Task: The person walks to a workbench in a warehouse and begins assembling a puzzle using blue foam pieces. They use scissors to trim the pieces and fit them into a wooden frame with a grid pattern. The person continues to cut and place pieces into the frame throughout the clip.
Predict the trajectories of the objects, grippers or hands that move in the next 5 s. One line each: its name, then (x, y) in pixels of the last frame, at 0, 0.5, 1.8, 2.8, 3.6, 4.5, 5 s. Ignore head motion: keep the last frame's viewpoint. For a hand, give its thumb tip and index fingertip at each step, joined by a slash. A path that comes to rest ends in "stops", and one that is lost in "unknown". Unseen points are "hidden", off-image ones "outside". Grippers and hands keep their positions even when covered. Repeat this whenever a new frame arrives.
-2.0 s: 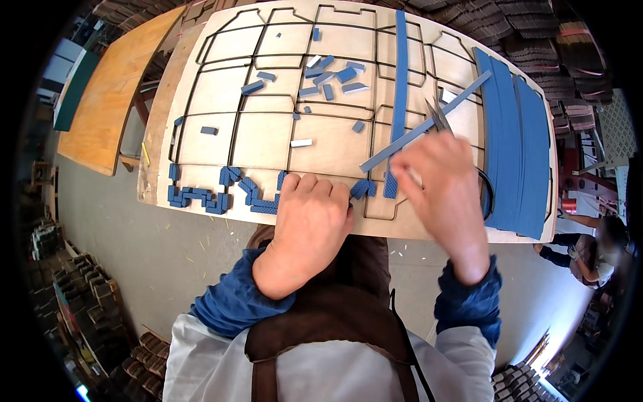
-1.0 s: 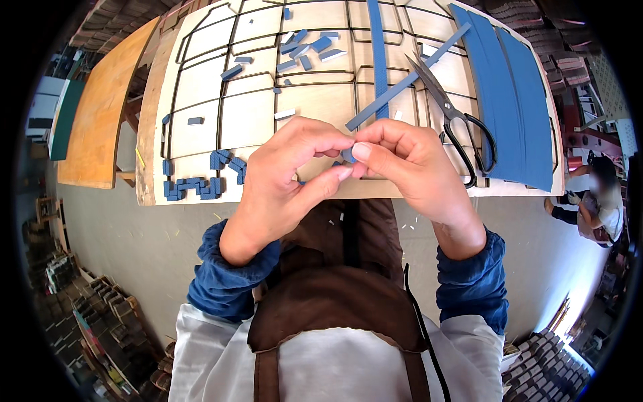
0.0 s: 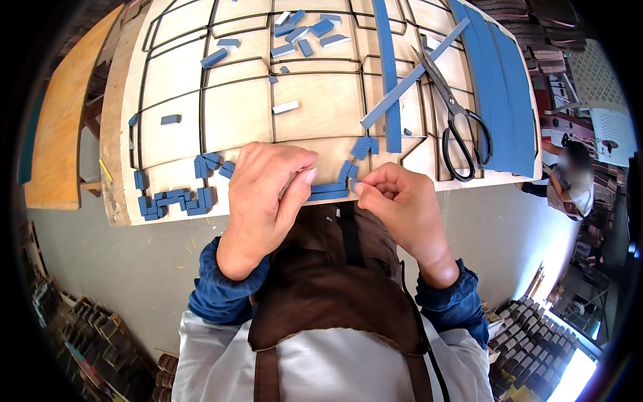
left hand: (306, 172)/(306, 160) (311, 176)/(310, 162) (308, 169)/(308, 159) (308, 173)/(310, 160) (328, 202)/(328, 180) unknown
right hand: (358, 187)/(362, 189) (357, 189)/(362, 191) (356, 193)/(363, 190) (374, 193)/(376, 188) (361, 196)/(362, 187) (359, 195)/(364, 183) (357, 201)/(362, 192)

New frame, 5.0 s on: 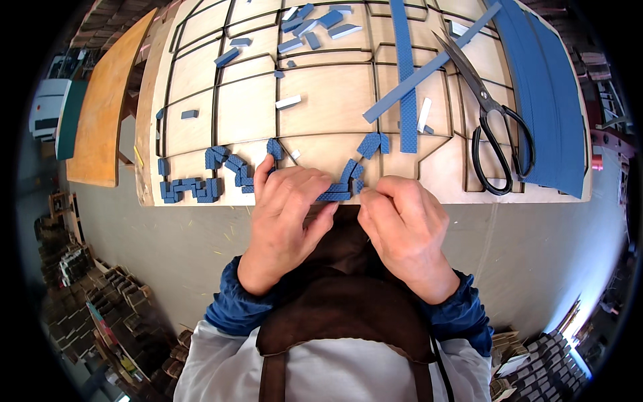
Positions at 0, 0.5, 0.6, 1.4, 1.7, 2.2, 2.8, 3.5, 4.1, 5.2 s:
left hand: (328, 205)/(327, 181) (334, 205)/(331, 180) (334, 205)/(331, 181) (340, 207)/(337, 188) (339, 207)/(338, 187) (359, 184)/(347, 161) (349, 195)/(331, 159) (342, 206)/(329, 194) (328, 208)/(318, 194) (335, 206)/(324, 192)
right hand: (368, 206)/(370, 196) (368, 201)/(368, 194) (368, 202)/(368, 194) (369, 202)/(364, 187) (373, 204)/(364, 190) (428, 185)/(430, 177) (424, 194)/(427, 184) (371, 202)/(369, 190) (367, 204)/(366, 186) (369, 203)/(369, 193)

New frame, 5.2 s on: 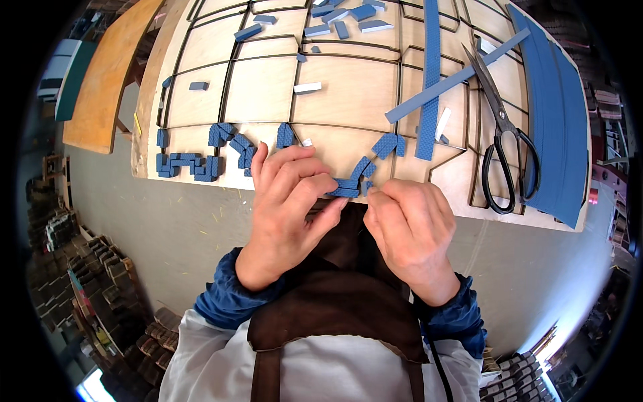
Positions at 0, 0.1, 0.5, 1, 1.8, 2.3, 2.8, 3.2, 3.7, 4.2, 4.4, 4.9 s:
left hand: (338, 202)/(330, 186) (337, 202)/(330, 186) (340, 202)/(332, 188) (343, 204)/(336, 187) (342, 201)/(337, 186) (341, 196)/(339, 181) (361, 185)/(357, 159) (358, 174)/(363, 157) (358, 173)/(370, 153) (338, 192)/(331, 166) (339, 211)/(338, 199) (346, 222)/(346, 209)
right hand: (375, 204)/(378, 193) (375, 203)/(379, 194) (373, 201)/(377, 195) (374, 201)/(375, 188) (369, 202)/(369, 187) (370, 206)/(365, 188) (408, 169)/(406, 157) (390, 172)/(393, 166) (418, 186)/(425, 181) (430, 184)/(433, 175) (391, 191)/(378, 175) (390, 196)/(386, 190)

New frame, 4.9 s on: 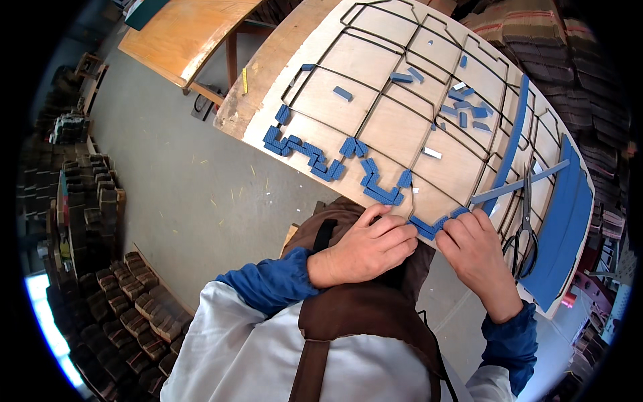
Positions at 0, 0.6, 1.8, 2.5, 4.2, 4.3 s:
long blue foam strip: (523, 182) (523, 182) (523, 182) (523, 182) (499, 149) (498, 147)
left hand: (404, 252)/(413, 243) (373, 244)/(392, 238) (362, 178)/(373, 171) (425, 156)/(441, 145) (456, 84)/(467, 80) (454, 83)/(463, 79)
right hand: (446, 246)/(446, 241) (466, 244)/(469, 239) (427, 205)/(426, 200) (428, 291)/(436, 286) (477, 183)/(482, 176) (472, 180)/(477, 175)

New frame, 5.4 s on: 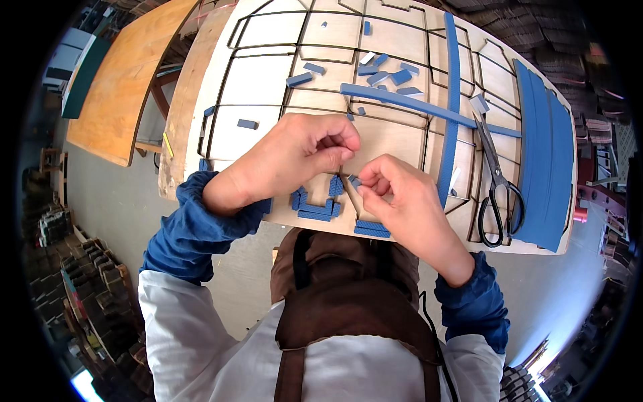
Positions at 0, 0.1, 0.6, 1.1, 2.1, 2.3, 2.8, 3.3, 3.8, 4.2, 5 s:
black-handled scissors: (497, 178) (497, 178) (497, 178) (497, 178) (496, 178) (494, 177) (440, 227) (423, 223) stops
white-backed blue foam piece: (356, 183) (351, 184) (353, 182) (393, 149) (383, 140) stops
oblong blue foam piece: (299, 79) (299, 79) (299, 79) (299, 79) (325, 149) (331, 176) (394, 197) (390, 193) (386, 192) (386, 192) (392, 198)
left hand: (348, 161)/(352, 157) (338, 153)/(342, 149) (319, 173)/(321, 166) (330, 157)/(332, 144) (317, 149)/(328, 141) (327, 179)/(330, 163) (390, 207)/(388, 178) (385, 211)/(386, 186) (383, 209)/(383, 186) (383, 208)/(384, 188) (389, 203)/(389, 194)
right hand: (362, 193)/(369, 180) (359, 194)/(362, 182) (360, 191)/(363, 177) (398, 159)/(403, 145) (493, 209)/(505, 198) (495, 210)/(508, 196) (414, 273)/(451, 235) (397, 266)/(438, 226) (395, 264)/(435, 227) (392, 260)/(436, 231) (395, 257)/(437, 235)

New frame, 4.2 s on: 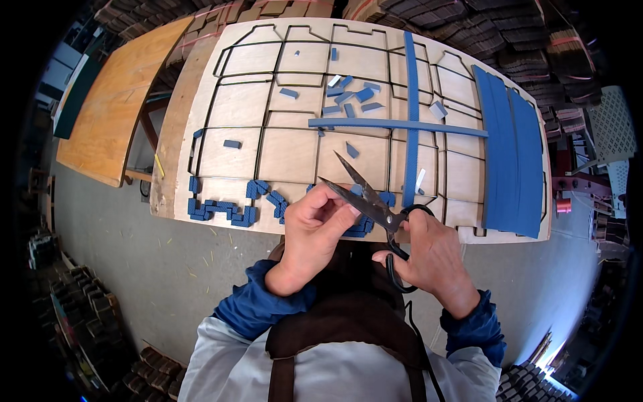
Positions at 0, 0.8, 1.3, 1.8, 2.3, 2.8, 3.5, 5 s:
black-handled scissors: (389, 219) (392, 220) (451, 178) (462, 165) stops
oblong blue foam piece: (356, 193) (363, 199) (368, 191) (392, 201) (385, 201) (383, 195) (375, 199) (325, 194)
white backing paper strip: hidden hidden hidden hidden hidden hidden (352, 206) (207, 178)
left hand: (355, 209)/(355, 191) (361, 205)/(360, 197) (369, 201)/(366, 186) (392, 214)/(381, 199) (375, 218)/(372, 211) (368, 213)/(371, 205) (337, 207)/(339, 204) (203, 193)/(201, 186)
right hand: (370, 259)/(410, 228) (373, 258)/(412, 234) (434, 204)/(461, 202) (398, 208)/(402, 198) (386, 209)/(386, 192) (383, 202)/(383, 185) (378, 210)/(373, 189) (333, 208)/(335, 193)

